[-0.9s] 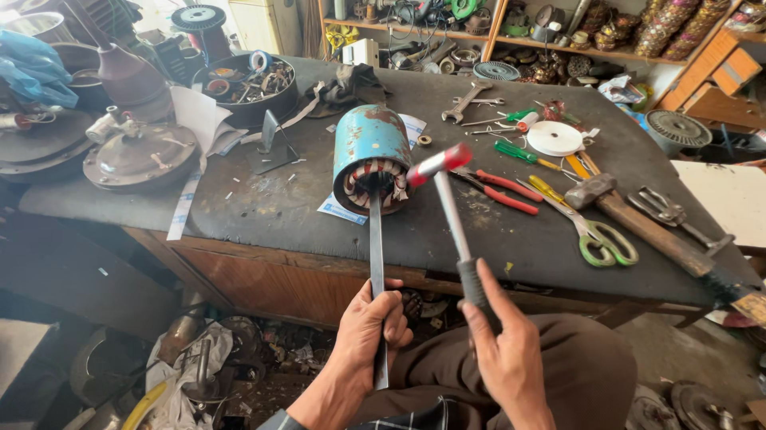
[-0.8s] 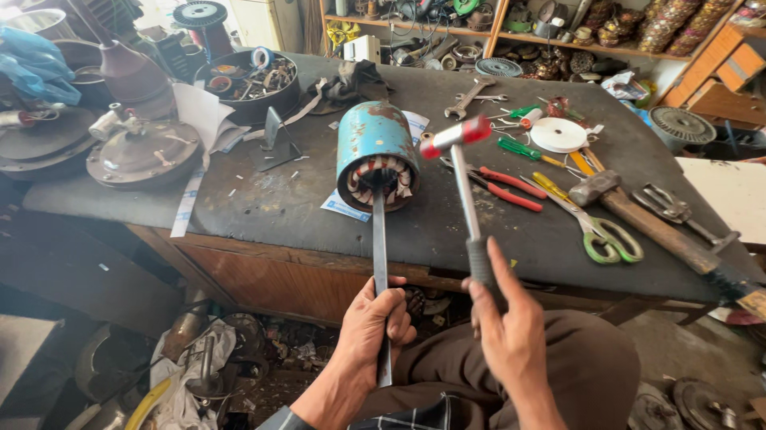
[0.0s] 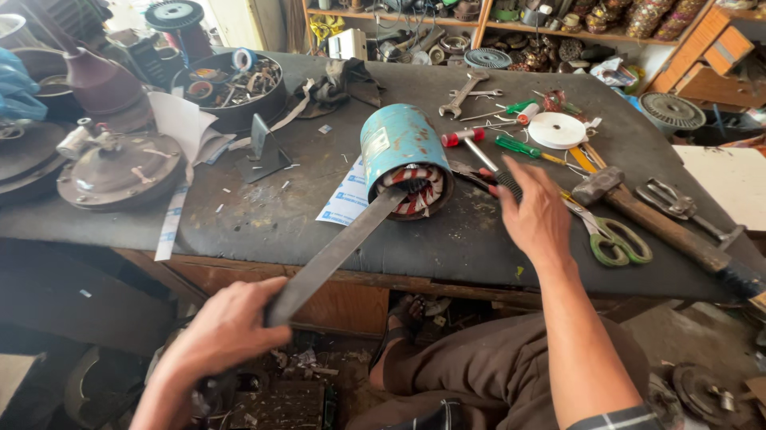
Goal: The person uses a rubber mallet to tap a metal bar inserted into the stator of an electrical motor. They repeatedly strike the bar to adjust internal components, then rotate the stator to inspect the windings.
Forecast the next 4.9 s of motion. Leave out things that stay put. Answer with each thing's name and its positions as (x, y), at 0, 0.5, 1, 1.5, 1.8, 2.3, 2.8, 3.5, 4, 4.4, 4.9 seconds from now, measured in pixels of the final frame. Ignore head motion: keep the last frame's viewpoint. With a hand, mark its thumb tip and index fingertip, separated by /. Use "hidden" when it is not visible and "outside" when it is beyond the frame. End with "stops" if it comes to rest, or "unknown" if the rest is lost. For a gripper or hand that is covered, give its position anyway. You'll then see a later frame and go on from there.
blue motor stator: (405, 160) (435, 157) (431, 153) (453, 140) (446, 141) (452, 142) (458, 134) (452, 126) (443, 117) stops
red-tipped mallet with black grip: (490, 165) (474, 130) (474, 130) (474, 130) (474, 130) (474, 130) (474, 130) (474, 130) (485, 128) (485, 112) (498, 130)
long flat metal bar: (317, 272) (271, 229) (294, 195) stops
left hand: (285, 333)/(284, 287) (244, 267)/(246, 223) (375, 161)/(359, 103) (454, 93)/(464, 86) (448, 84)/(448, 85) (447, 80)/(448, 83) (441, 66)/(443, 78) (429, 65)/(438, 75) (416, 66)/(425, 77) (411, 68)/(424, 80) (418, 71)/(430, 80)
right hand: (499, 186)/(508, 152) (478, 173)/(468, 136) (474, 167)/(463, 133) (492, 116)/(488, 96) (484, 116)/(479, 96) (488, 122)/(483, 103) (493, 109)/(492, 94) (492, 143)/(484, 107) (490, 174)/(490, 152) (488, 151)/(495, 128) (439, 154)/(477, 67)

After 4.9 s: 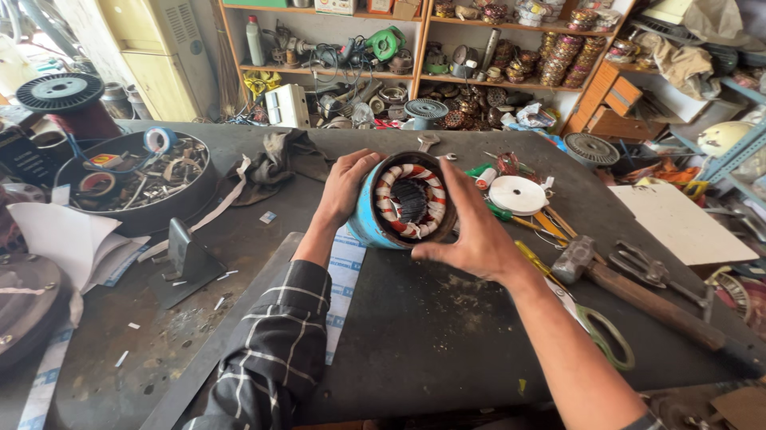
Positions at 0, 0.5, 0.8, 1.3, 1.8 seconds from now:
blue motor stator: (402, 201) (404, 201) (409, 205) (428, 192) (428, 194)
red-tipped mallet with black grip: (483, 234) (505, 261) (520, 278) stops
left hand: (373, 156)/(387, 162) (366, 151)/(383, 158) (357, 153)/(371, 157) (387, 160)/(402, 157) (390, 159)/(405, 155)
right hand: (413, 260)/(445, 157) (408, 263)/(460, 160) (404, 262)/(469, 166) (417, 234)/(494, 169) (419, 243)/(492, 174)

